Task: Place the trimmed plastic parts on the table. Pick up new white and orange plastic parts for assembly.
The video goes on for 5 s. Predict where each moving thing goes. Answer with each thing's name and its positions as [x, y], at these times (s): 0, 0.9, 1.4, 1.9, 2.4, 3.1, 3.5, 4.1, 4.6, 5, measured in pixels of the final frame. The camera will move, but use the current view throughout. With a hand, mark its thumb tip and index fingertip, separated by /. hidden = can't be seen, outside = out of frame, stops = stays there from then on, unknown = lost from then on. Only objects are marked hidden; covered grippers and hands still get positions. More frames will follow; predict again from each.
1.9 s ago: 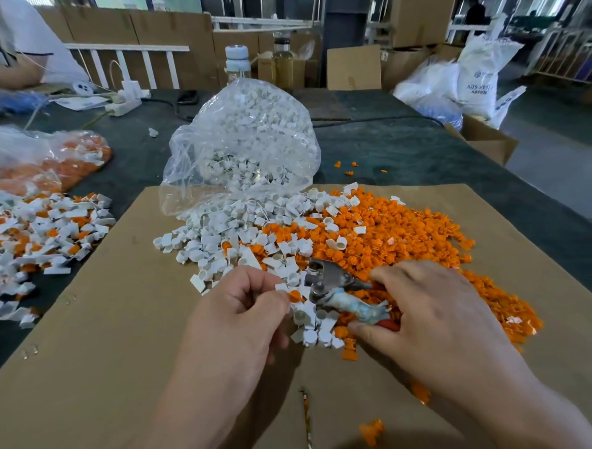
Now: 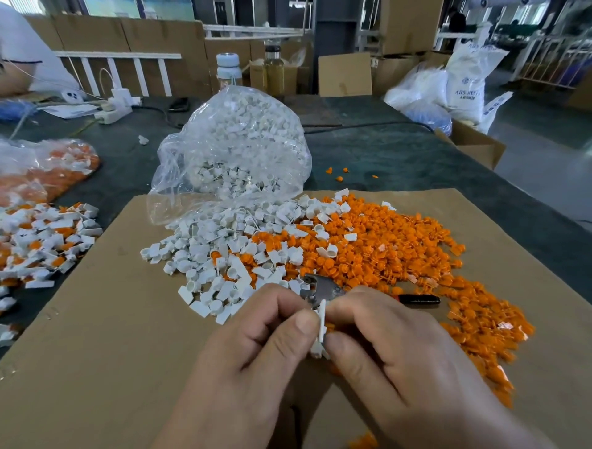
assembled white and orange plastic part: [321, 320] [129, 229] hidden hidden hidden hidden hidden hidden hidden hidden
white plastic part: hidden hidden hidden [274, 348] [299, 321] [313, 325] [316, 329] [313, 327] [308, 324] [306, 326]
orange plastic part: hidden hidden hidden [337, 375] [328, 324] [353, 309] [353, 307] [345, 303] [318, 323] [318, 327]
left hand: [323, 325]/[319, 332] [128, 225]/[176, 238] [275, 338]/[243, 322] [290, 350]/[268, 340] [302, 333]/[298, 305] [316, 337]/[307, 320] [316, 341]/[308, 322] [323, 345]/[312, 319] [316, 345]/[312, 314] [318, 347]/[313, 306]
right hand: [314, 337]/[311, 338] [318, 336]/[330, 345] [307, 442]/[331, 393] [317, 373]/[323, 377] [329, 321]/[317, 314] [348, 299]/[325, 295] [347, 291]/[331, 297] [345, 295]/[341, 306] [327, 325]/[322, 328] [320, 332]/[319, 336]

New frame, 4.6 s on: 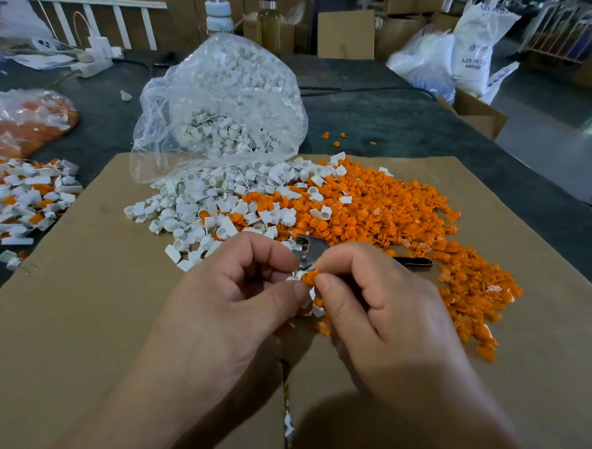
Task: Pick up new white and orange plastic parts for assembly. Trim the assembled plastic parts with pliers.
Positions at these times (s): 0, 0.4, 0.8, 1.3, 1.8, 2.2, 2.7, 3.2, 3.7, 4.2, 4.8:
red-handled pliers with cloth wrap: [316, 248] [316, 248] [316, 248] [316, 248] [316, 248] [316, 248] [348, 272] [338, 244] [326, 259] [331, 267] [327, 269]
white plastic part: [299, 278] [297, 280] [293, 282] [296, 277] [302, 285] [296, 275] [277, 258] [247, 235] [251, 233] [264, 234] [254, 228]
orange plastic part: [310, 277] [309, 281] [306, 284] [309, 281] [317, 294] [304, 275] [277, 252] [244, 226] [254, 228] [269, 238] [257, 233]
left hand: [306, 299]/[303, 269] [309, 301]/[305, 261] [305, 302]/[306, 256] [314, 284]/[311, 279] [316, 291]/[316, 286] [302, 278]/[302, 276] [277, 265]/[280, 269] [247, 241]/[247, 241] [263, 245]/[252, 244] [252, 243]/[262, 249] [241, 237]/[250, 246]
right hand: [318, 278]/[314, 282] [311, 286]/[310, 290] [303, 296]/[298, 274] [313, 282]/[303, 270] [321, 283]/[305, 284] [341, 269]/[332, 233] [357, 293]/[351, 246] [349, 278]/[341, 246] [346, 294]/[333, 251] [338, 299]/[332, 273] [325, 296]/[328, 274]

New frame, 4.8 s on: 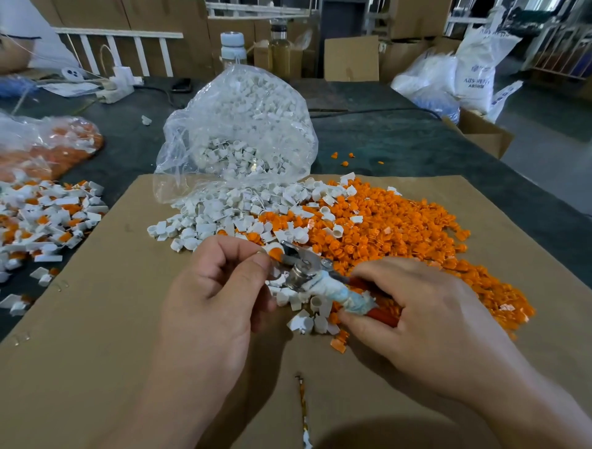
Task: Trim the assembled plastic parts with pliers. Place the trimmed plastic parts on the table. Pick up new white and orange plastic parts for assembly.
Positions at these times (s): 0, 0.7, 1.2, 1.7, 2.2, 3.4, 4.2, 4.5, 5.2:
red-handled pliers with cloth wrap: [344, 289] [358, 282] [331, 263] stops
white plastic part: [273, 249] [299, 290] [321, 297] [327, 281] [328, 292] hidden hidden hidden hidden
orange plastic part: [276, 254] [307, 291] [320, 291] [335, 291] hidden hidden hidden hidden hidden
left hand: [260, 257]/[270, 266] [300, 289]/[300, 291] [334, 304]/[323, 298] [335, 302]/[331, 300] [349, 313]/[329, 289] [65, 205]/[159, 195] [328, 344]/[319, 309] [318, 333]/[313, 304] [323, 322]/[316, 311]
right hand: [341, 315]/[342, 292] [342, 308]/[364, 270] [332, 292]/[340, 314] [333, 292]/[337, 327] [337, 279]/[332, 314] [337, 301]/[344, 316] [386, 277]/[391, 296] [370, 333]/[401, 333] [312, 327]/[321, 323]

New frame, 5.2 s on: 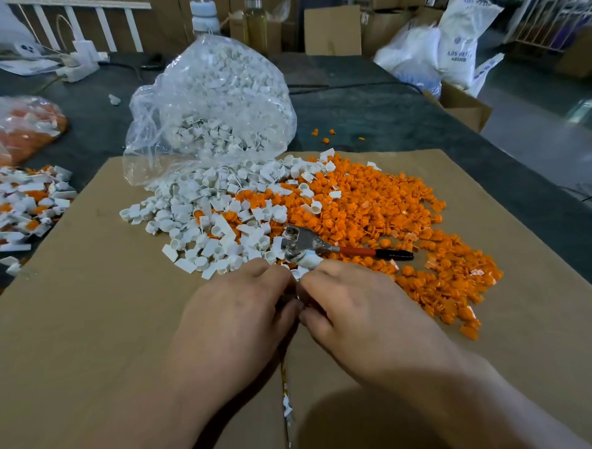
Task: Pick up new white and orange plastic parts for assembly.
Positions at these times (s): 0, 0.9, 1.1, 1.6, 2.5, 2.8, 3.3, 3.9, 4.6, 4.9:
white plastic part: hidden [293, 258] [292, 255] [287, 247] [296, 250] [297, 252] [297, 253] [289, 265] stops
orange plastic part: hidden [310, 248] [314, 252] [311, 255] [302, 259] [308, 257] [304, 263] [298, 272] [303, 268] [301, 274]
left hand: [301, 294]/[297, 285] [294, 271]/[304, 251] [288, 272]/[299, 244] [278, 265]/[293, 237] [298, 276]/[295, 256] [305, 277]/[289, 252] [292, 264]/[295, 252] [289, 275]/[296, 262] [300, 282]/[295, 268] [287, 275]/[294, 273]
right hand: [292, 300]/[300, 295] [318, 253]/[304, 241] [314, 260]/[297, 233] [319, 257]/[309, 257] [308, 264]/[298, 261] [304, 263]/[300, 254] [301, 266]/[296, 270] [301, 276]/[296, 277] [302, 279]/[299, 266] [299, 282]/[295, 276]

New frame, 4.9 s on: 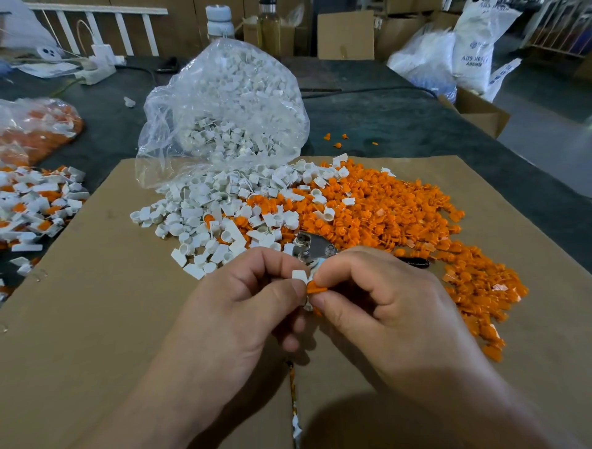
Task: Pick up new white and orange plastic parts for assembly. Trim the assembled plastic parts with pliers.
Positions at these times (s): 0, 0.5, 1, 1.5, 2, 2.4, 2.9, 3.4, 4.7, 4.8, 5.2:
red-handled pliers with cloth wrap: [320, 249] [320, 249] [320, 249] [349, 270] [356, 247] [350, 260] [341, 280] [342, 274] [343, 285] [341, 284] [348, 265]
white plastic part: [300, 278] [298, 284] [307, 272] [293, 267] [278, 255] [259, 243] [263, 244] [262, 242] [267, 246] [265, 244] [275, 268]
orange plastic part: [315, 288] [318, 284] [322, 279] [301, 272] [286, 260] [266, 248] [269, 254] [267, 252] [275, 262] [272, 260] [280, 273]
left hand: [299, 287]/[307, 285] [313, 303]/[311, 285] [321, 298]/[316, 281] [304, 284]/[297, 269] [278, 272]/[288, 258] [252, 252]/[263, 242] [251, 253]/[269, 240] [249, 249]/[268, 240] [255, 254]/[276, 249] [252, 253]/[273, 247] [263, 263]/[274, 265]
right hand: [312, 296]/[309, 289] [312, 304]/[305, 297] [319, 289]/[316, 280] [347, 301]/[349, 241] [368, 267]/[366, 243] [362, 299]/[354, 261] [358, 317]/[343, 283] [357, 314]/[344, 279] [336, 314]/[361, 308] [334, 313]/[353, 303] [342, 294]/[360, 251]

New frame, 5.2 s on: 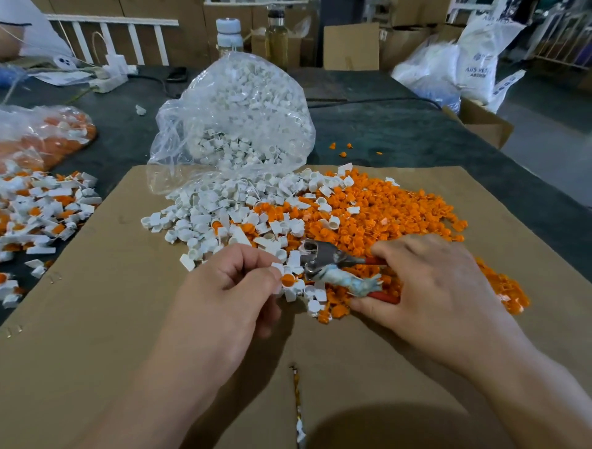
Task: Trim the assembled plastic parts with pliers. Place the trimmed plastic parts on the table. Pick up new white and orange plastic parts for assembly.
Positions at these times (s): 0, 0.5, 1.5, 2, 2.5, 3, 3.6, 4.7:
white plastic part: [283, 275] [319, 280] [333, 303] [320, 304] hidden hidden hidden hidden
orange plastic part: [288, 280] [328, 283] hidden hidden hidden hidden hidden hidden
white plastic part: hidden hidden hidden hidden hidden hidden [278, 291] [308, 286]
left hand: [271, 270]/[282, 272] [308, 271]/[312, 273] [333, 299]/[334, 285] [327, 277]/[314, 311] [94, 202]/[189, 203] [292, 301]/[261, 285] [287, 291]/[281, 291] [307, 285]/[307, 280]
right hand: [348, 302]/[366, 259] [331, 281]/[333, 287] [336, 297]/[357, 327] [327, 287]/[331, 322] [296, 330]/[304, 283] [297, 322]/[313, 306] [317, 294]/[304, 276] [329, 288]/[322, 275]

